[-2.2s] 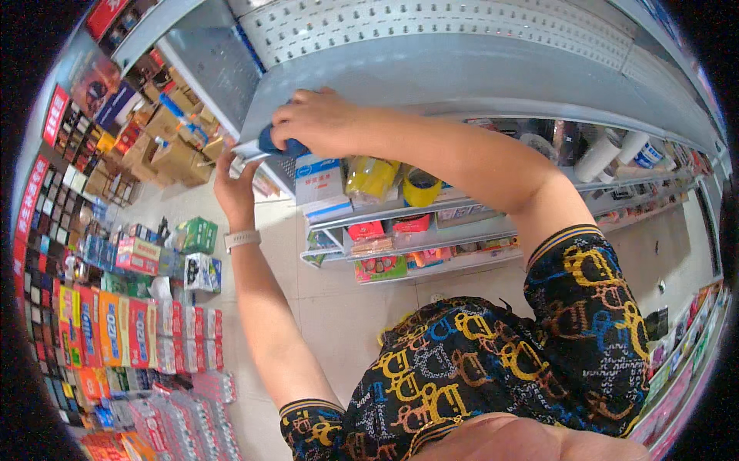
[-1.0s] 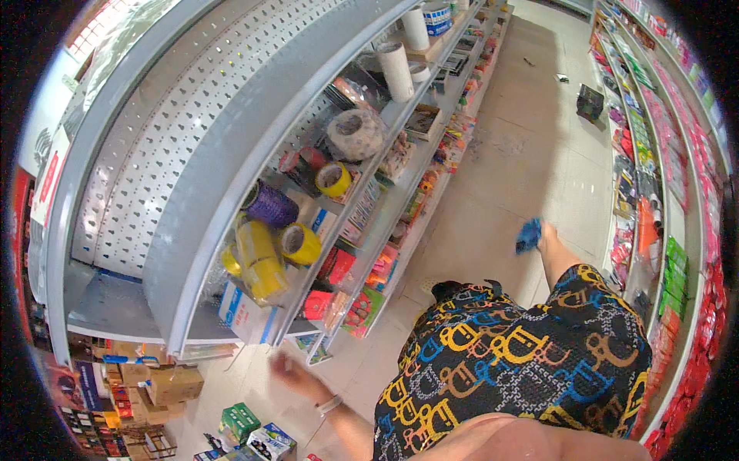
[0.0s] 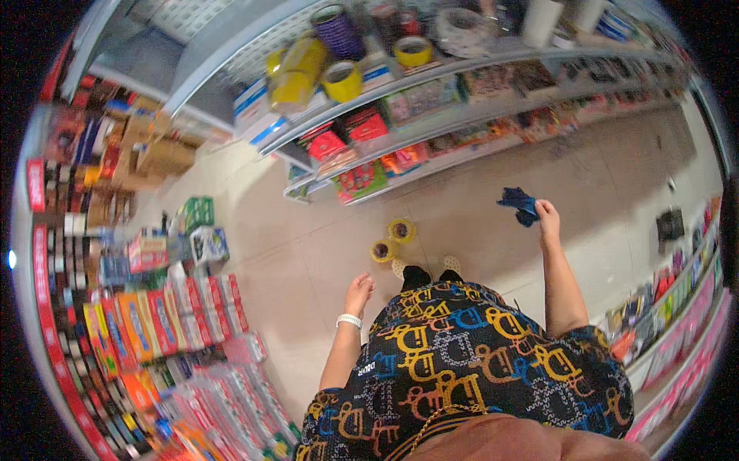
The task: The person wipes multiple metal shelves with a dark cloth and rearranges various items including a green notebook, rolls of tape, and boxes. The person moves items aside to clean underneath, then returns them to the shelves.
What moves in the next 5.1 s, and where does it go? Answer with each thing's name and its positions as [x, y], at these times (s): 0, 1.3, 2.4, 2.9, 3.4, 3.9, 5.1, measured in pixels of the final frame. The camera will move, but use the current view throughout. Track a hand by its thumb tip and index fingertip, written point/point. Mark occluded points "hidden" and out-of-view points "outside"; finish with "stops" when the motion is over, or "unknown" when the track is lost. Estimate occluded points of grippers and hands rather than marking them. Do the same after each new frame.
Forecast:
dark blue cloth: [518, 205] [287, 287] [246, 211] [228, 53] outside [175, 12] [188, 9]
left hand: [371, 279]/[370, 275] [284, 294]/[282, 291] [245, 216]/[241, 201] [235, 218]/[237, 211] [243, 194]/[245, 189] [240, 192]/[242, 186] [249, 197]/[252, 192]
right hand: [537, 202]/[533, 203] [289, 273]/[293, 269] [246, 200]/[243, 194] [220, 38]/[226, 25] outside [181, 4]/outside outside

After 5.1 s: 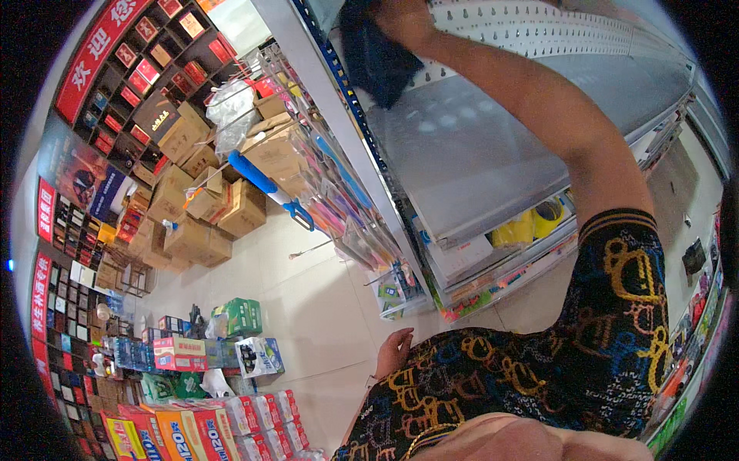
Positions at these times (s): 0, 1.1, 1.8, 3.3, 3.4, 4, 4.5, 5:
dark blue cloth: [376, 55] [490, 58] [479, 27] [485, 27] [503, 15] [501, 74] [501, 62] [417, 89]
left hand: [410, 337]/[410, 329] [419, 332]/[418, 326] [421, 325]/[420, 320] [423, 328]/[423, 323] [423, 328]/[424, 322] [424, 334]/[424, 329] [415, 352]/[417, 346] [441, 335]/[446, 326]
right hand: [373, 25]/[380, 21] [478, 27]/[480, 24] outside outside outside [515, 72]/[525, 59] [490, 59]/[502, 57] [425, 101]/[413, 93]

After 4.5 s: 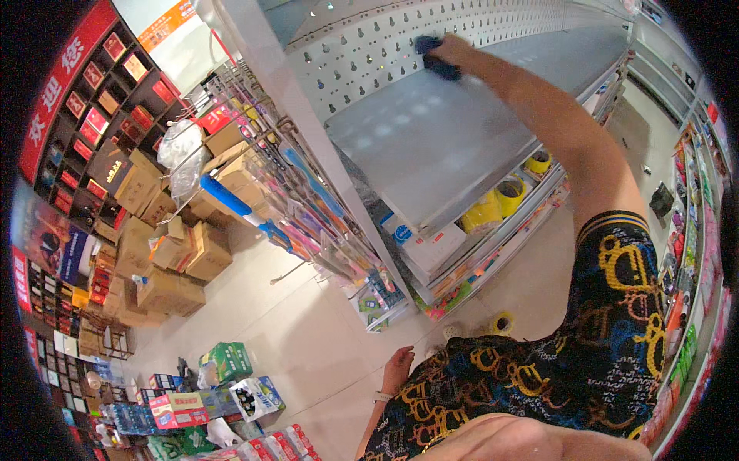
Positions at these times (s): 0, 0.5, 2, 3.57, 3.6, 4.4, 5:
dark blue cloth: [436, 59] [361, 98] [422, 38] [517, 2] [510, 3] hidden hidden
left hand: [411, 355]/[411, 349] [433, 328]/[436, 318] [509, 146]/[509, 109] [467, 3]/outside [465, 2]/outside outside [466, 0]/outside
right hand: [425, 57]/[436, 54] [370, 108]/[357, 102] [440, 39]/[422, 32] outside outside outside outside

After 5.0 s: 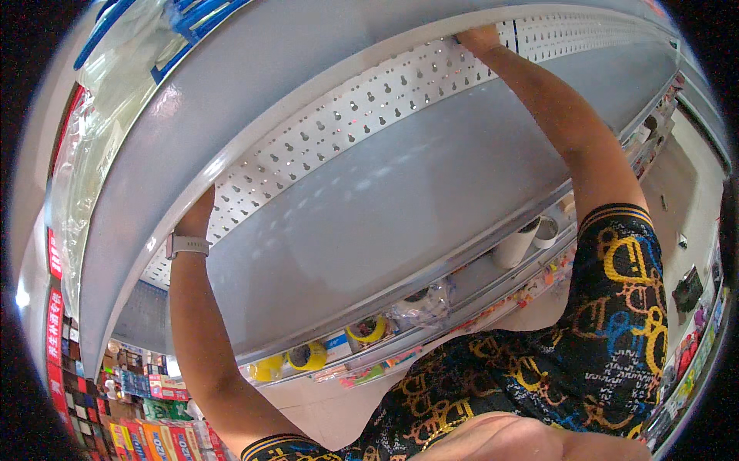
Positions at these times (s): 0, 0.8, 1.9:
dark blue cloth: hidden [282, 175] [451, 79]
left hand: [208, 167]/[189, 142] [226, 172]/[212, 139] [270, 142]/[255, 144]
right hand: [451, 15]/[452, 6] [286, 168]/[280, 165] [465, 90]/[453, 86]

